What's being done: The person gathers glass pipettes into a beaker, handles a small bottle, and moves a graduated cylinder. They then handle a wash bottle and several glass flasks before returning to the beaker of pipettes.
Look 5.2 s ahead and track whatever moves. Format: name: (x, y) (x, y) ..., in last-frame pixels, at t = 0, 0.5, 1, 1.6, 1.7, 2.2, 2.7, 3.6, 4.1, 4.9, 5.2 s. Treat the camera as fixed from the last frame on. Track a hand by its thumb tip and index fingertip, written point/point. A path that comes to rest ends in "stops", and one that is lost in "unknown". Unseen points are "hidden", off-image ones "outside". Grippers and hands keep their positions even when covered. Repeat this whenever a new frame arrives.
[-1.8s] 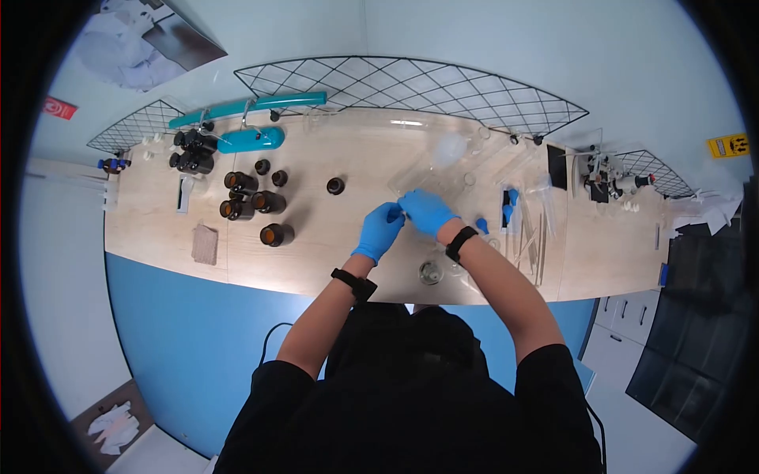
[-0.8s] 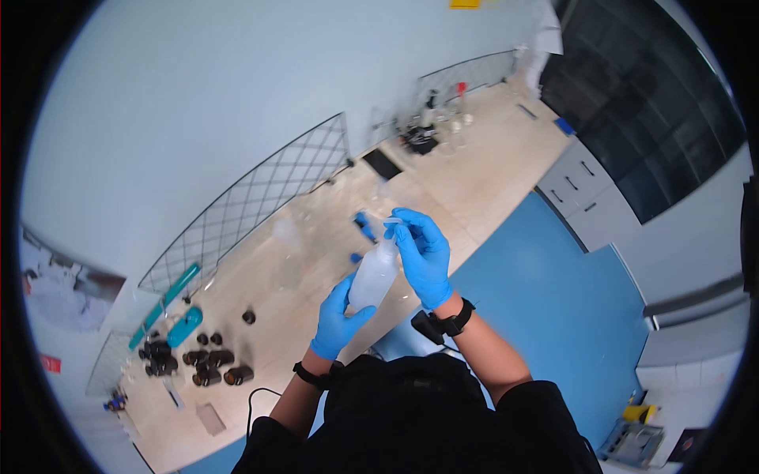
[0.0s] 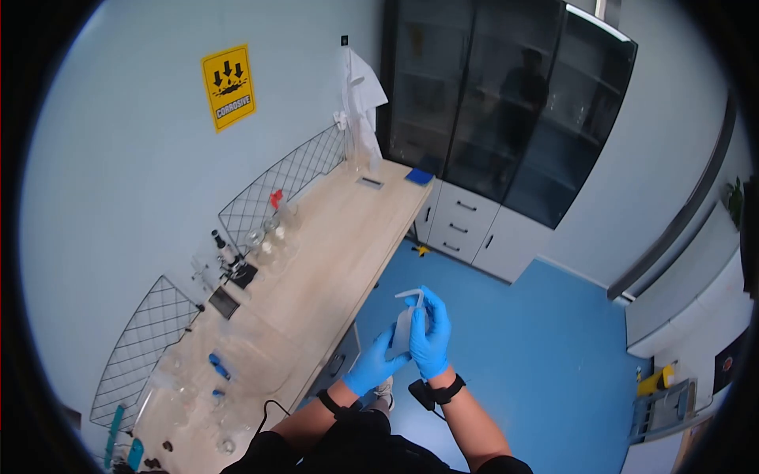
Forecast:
white plastic wash bottle: (406, 328) (425, 218) (421, 171) (393, 164) (392, 162) (386, 169) (384, 168) (384, 168) hidden hidden hidden
left hand: (412, 351)/(402, 322) (430, 237)/(425, 222) (428, 183)/(417, 175) (399, 170)/(387, 166) (396, 168)/(385, 162) (389, 175)/(380, 169) (386, 177)/(377, 174) (490, 329)/(493, 331) (480, 365)/(481, 363) (448, 461)/(451, 459) outside
right hand: (413, 311)/(419, 290) (427, 211)/(430, 198) (424, 175)/(425, 156) (397, 165)/(395, 155) (395, 165)/(393, 154) (388, 171)/(385, 161) (389, 169)/(388, 160) (393, 215)/(391, 216) (376, 289)/(376, 292) (315, 383)/(317, 385) (304, 391)/(305, 393)

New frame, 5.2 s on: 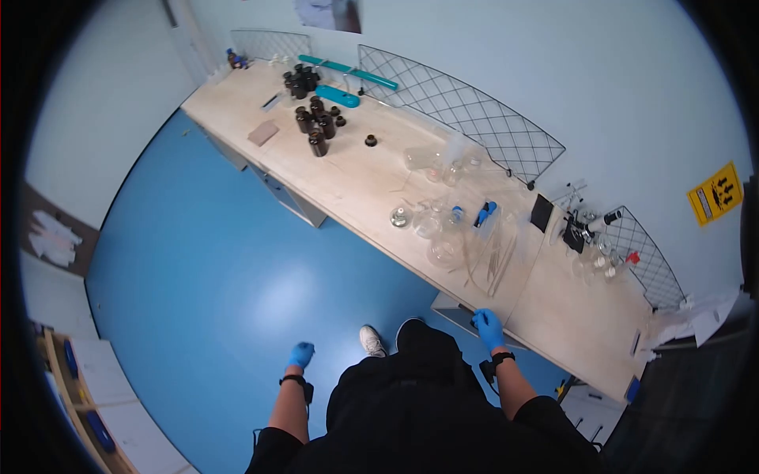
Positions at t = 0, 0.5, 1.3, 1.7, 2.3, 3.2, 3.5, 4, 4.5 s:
clear glass flask: (427, 220) (427, 220) hidden hidden (425, 163) (504, 268) (521, 305) (528, 297) (525, 293)
left hand: (313, 346)/(313, 348) (367, 234)/(368, 226) (425, 211)/(445, 176) (434, 213)/(443, 209) (428, 153)/(439, 140) (507, 260)/(525, 243) (527, 304)/(542, 288) (534, 291)/(543, 280) (530, 289)/(539, 278)
right hand: (478, 315)/(475, 314) (501, 244)/(506, 235) (435, 212)/(471, 188) (432, 217)/(444, 211) (432, 149)/(444, 138) (514, 259)/(534, 247) (533, 303)/(544, 295) (536, 291)/(546, 285) (531, 291)/(541, 283)

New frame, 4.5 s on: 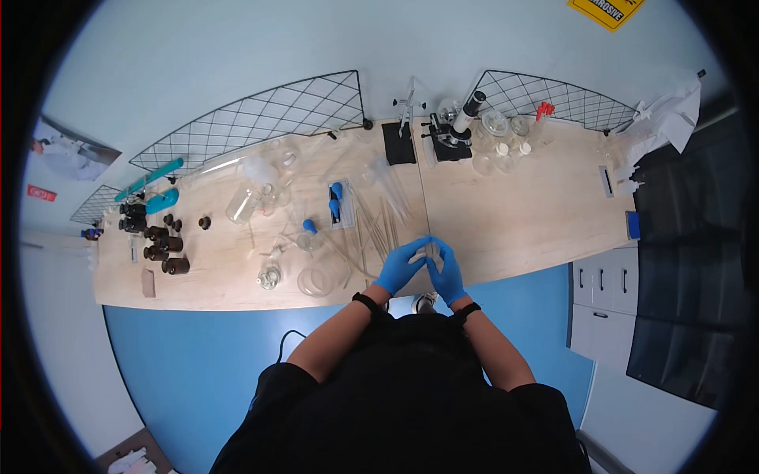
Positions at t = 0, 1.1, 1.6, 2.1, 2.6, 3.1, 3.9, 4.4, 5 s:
clear glass flask: (431, 254) (414, 247) (406, 247) stops
left hand: (425, 259)/(428, 239) (410, 262)/(401, 240) (394, 274)/(388, 260) (349, 320)/(345, 312) (366, 358)/(364, 361) (361, 361)/(365, 366) (304, 310)/(306, 307) (318, 304)/(318, 310) (305, 293)/(306, 297)
right hand: (428, 259)/(434, 241) (413, 262)/(421, 234) (422, 263)/(425, 240) (451, 271)/(448, 251) (445, 258)/(448, 241) (445, 258)/(448, 240) (450, 252)/(451, 245) (401, 288)/(400, 282) (320, 287)/(317, 261)

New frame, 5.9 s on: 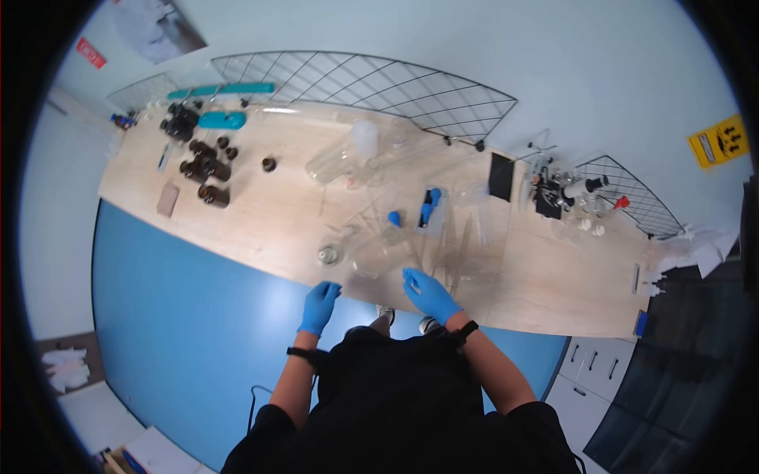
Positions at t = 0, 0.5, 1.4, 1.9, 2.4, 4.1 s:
left hand: (337, 287)/(339, 288) (319, 271)/(299, 251) (323, 265)/(317, 247) (314, 270)/(306, 256) (318, 291)/(317, 281) (298, 172)/(297, 164)
right hand: (405, 288)/(407, 272) (443, 306)/(442, 298) (339, 286)/(344, 262) (332, 284)/(343, 255) (337, 306)/(340, 284) (310, 176)/(317, 179)

